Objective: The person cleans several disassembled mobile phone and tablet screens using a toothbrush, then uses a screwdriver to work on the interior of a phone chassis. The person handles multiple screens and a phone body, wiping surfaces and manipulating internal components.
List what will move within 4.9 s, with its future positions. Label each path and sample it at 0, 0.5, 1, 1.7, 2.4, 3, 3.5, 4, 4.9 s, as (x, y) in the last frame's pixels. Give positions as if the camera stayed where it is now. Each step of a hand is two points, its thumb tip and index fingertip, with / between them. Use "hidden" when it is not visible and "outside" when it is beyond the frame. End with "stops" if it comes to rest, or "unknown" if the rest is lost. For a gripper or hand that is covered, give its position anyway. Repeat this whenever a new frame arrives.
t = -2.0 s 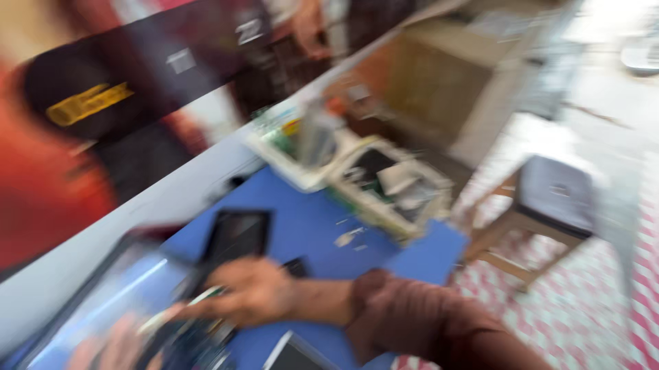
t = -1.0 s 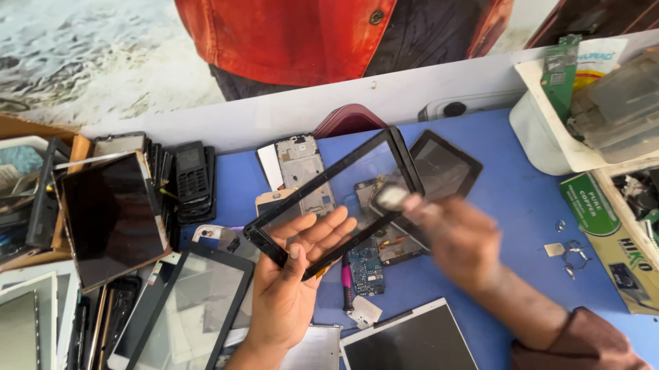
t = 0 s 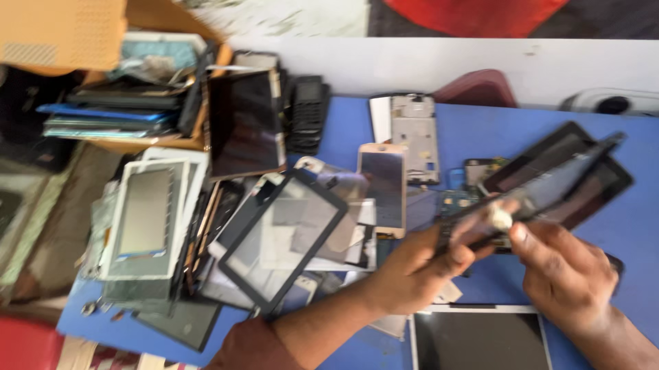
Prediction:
black-framed tablet touch glass: (535, 195) (519, 263) (519, 264) (549, 238) (526, 218) (451, 190) (262, 259) (249, 248) (267, 226)
green and white toothbrush: (512, 226) hidden hidden hidden (595, 219) (597, 162) (562, 176) (527, 186) (540, 184)
pink and black screwdriver: (435, 248) (435, 248) (435, 248) (435, 248) (435, 248) (435, 248) (435, 248) (435, 248) (515, 232)
left hand: (469, 252)/(494, 209) (506, 293)/(515, 246) (503, 291)/(496, 247) (485, 284)/(510, 243) (470, 252)/(514, 230) (418, 226)/(473, 208) (251, 322)/(267, 278) (244, 314)/(237, 269) (324, 327)/(307, 299)

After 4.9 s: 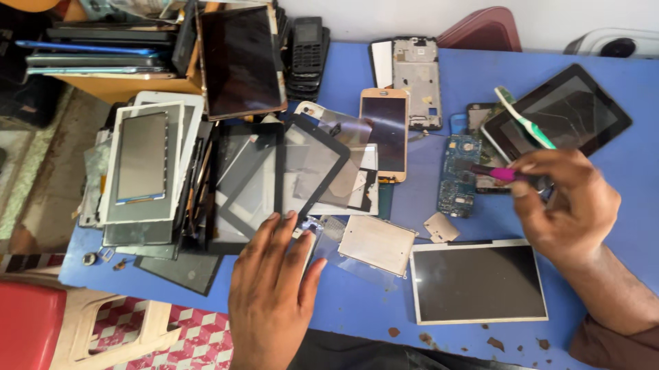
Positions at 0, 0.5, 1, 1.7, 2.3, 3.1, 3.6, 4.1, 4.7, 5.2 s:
pink and black screwdriver: (502, 175) (545, 165) (519, 164) (541, 138) (538, 135) (562, 145) (544, 158) (557, 146) (551, 146) (531, 160)
silver phone chassis with black rim: (416, 83) (416, 83) (416, 83) (416, 83) (416, 83) (416, 83) (415, 92) (414, 93) (422, 97) (430, 98)
left hand: (321, 261)/(304, 235) (335, 233)/(369, 204) (327, 211)/(327, 179) (298, 181)/(304, 172) (317, 188)/(334, 170) (377, 192)/(362, 149) (451, 112)/(401, 67) (423, 108)/(404, 68) (393, 97)/(416, 83) (470, 119)/(426, 71)
right hand: (514, 177)/(540, 167) (572, 151)/(577, 142) (561, 157)/(570, 138) (580, 149)/(598, 126) (565, 147)/(588, 123) (574, 142)/(624, 109) (591, 135)/(583, 118) (573, 142)/(575, 131) (568, 142)/(568, 131) (565, 140)/(567, 129)

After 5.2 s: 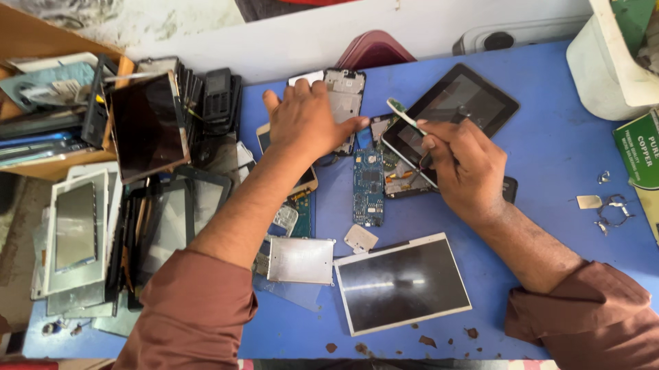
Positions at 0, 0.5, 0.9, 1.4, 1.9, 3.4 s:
pink and black screwdriver: (430, 152) (442, 132) (471, 106) (438, 160) (407, 212) (416, 218)
silver phone chassis with black rim: (343, 110) (341, 111) (334, 65) (332, 73) (239, 311) (360, 188)
white-framed phone touch glass: (235, 313) (235, 313) (235, 313) (235, 313) hidden (213, 307)
left hand: (368, 126)/(320, 90) (344, 121)/(312, 89) (330, 63)/(316, 55) (312, 73)/(315, 58) (197, 312)/(224, 269) (224, 337)/(175, 312)
right hand: (429, 133)/(426, 123) (428, 135)/(451, 85) (455, 95)/(473, 68) (533, 0)/outside (377, 252)/(401, 193) (381, 211)/(388, 198)

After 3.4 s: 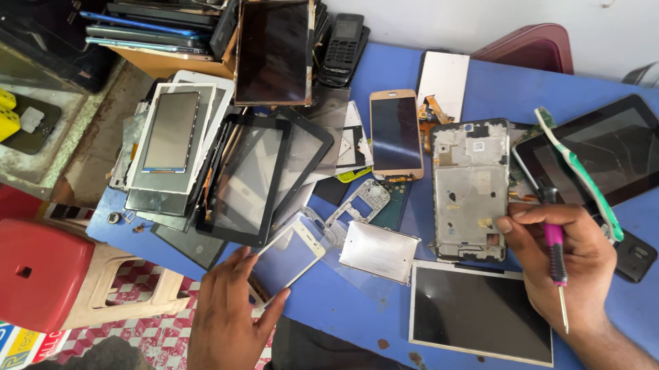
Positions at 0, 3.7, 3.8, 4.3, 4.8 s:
pink and black screwdriver: (555, 252) (608, 280) (587, 289) (527, 249) (549, 275)
silver phone chassis with black rim: (471, 190) (540, 198) (502, 212) (426, 205) (423, 200)
white-framed phone touch glass: (286, 259) hidden (357, 171) stops
left hand: (286, 292)/(250, 251) (466, 194)/(472, 171) (457, 204)/(465, 195) (363, 166)/(460, 172) (347, 165)/(444, 175)
right hand: (506, 227)/(524, 217) (584, 248)/(600, 243) (556, 248)/(572, 246) (521, 253)/(540, 212) (512, 263)/(529, 266)

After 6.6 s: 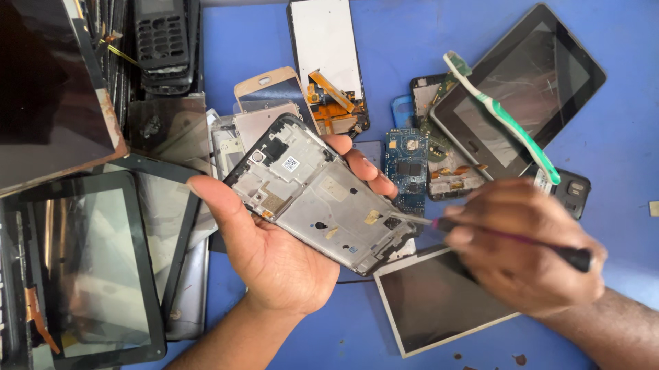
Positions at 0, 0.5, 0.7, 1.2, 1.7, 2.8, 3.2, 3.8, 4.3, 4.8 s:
pink and black screwdriver: (505, 235) (496, 250) (450, 283) (451, 269) (454, 278) (447, 286) (463, 282) (446, 302) (454, 289) (450, 296)
silver phone chassis with black rim: (320, 195) (322, 196) (320, 199) (320, 203) (331, 209) (331, 203) (333, 200) (336, 201) (328, 194) (321, 195)
left hand: (190, 189)/(338, 158) (192, 187)/(331, 161) (195, 192)/(333, 168) (206, 196)/(338, 174) (226, 194)/(363, 188) (235, 191)/(359, 184) (229, 184)/(359, 181) (226, 196)/(368, 187) (218, 193)/(350, 178) (207, 188)/(338, 179)
right hand: (433, 242)/(457, 239) (428, 242)/(454, 249) (420, 270)/(438, 268) (404, 265)/(419, 257) (408, 284)/(417, 275) (406, 303)/(408, 283) (410, 290)/(413, 272) (404, 302)/(407, 289) (399, 287)/(407, 280) (411, 303)/(410, 284)

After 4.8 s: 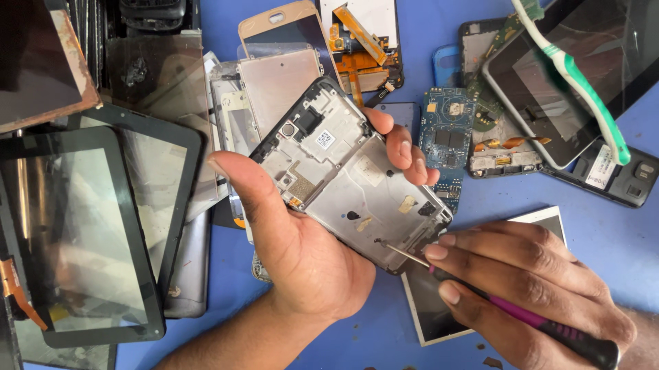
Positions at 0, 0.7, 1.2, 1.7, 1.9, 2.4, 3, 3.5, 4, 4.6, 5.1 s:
pink and black screwdriver: (505, 305) (530, 297) (519, 283) (528, 279) (531, 285) (507, 300) (512, 299) (509, 309) (517, 302) (525, 306) (508, 323)
silver phone chassis with black rim: (350, 176) (342, 172) (343, 175) (344, 174) (346, 175) (346, 174) (349, 176) (354, 174) (356, 171) (359, 175) (360, 189)
left hand: (206, 162)/(374, 156) (183, 183)/(366, 163) (181, 196)/(369, 163) (184, 198)/(372, 162) (184, 199)/(376, 165) (185, 203)/(375, 165) (190, 205)/(377, 166) (193, 206)/(379, 164) (188, 209)/(384, 164) (190, 205)/(388, 166) (186, 209)/(384, 172)
right hand: (452, 307)/(454, 288) (455, 287)/(473, 272) (461, 294)/(470, 272) (469, 295)/(471, 275) (443, 303)/(442, 270) (455, 288)/(466, 286) (446, 291)/(456, 280) (443, 290)/(453, 278) (457, 298)/(465, 284) (458, 300)/(467, 290) (443, 291)/(463, 298)

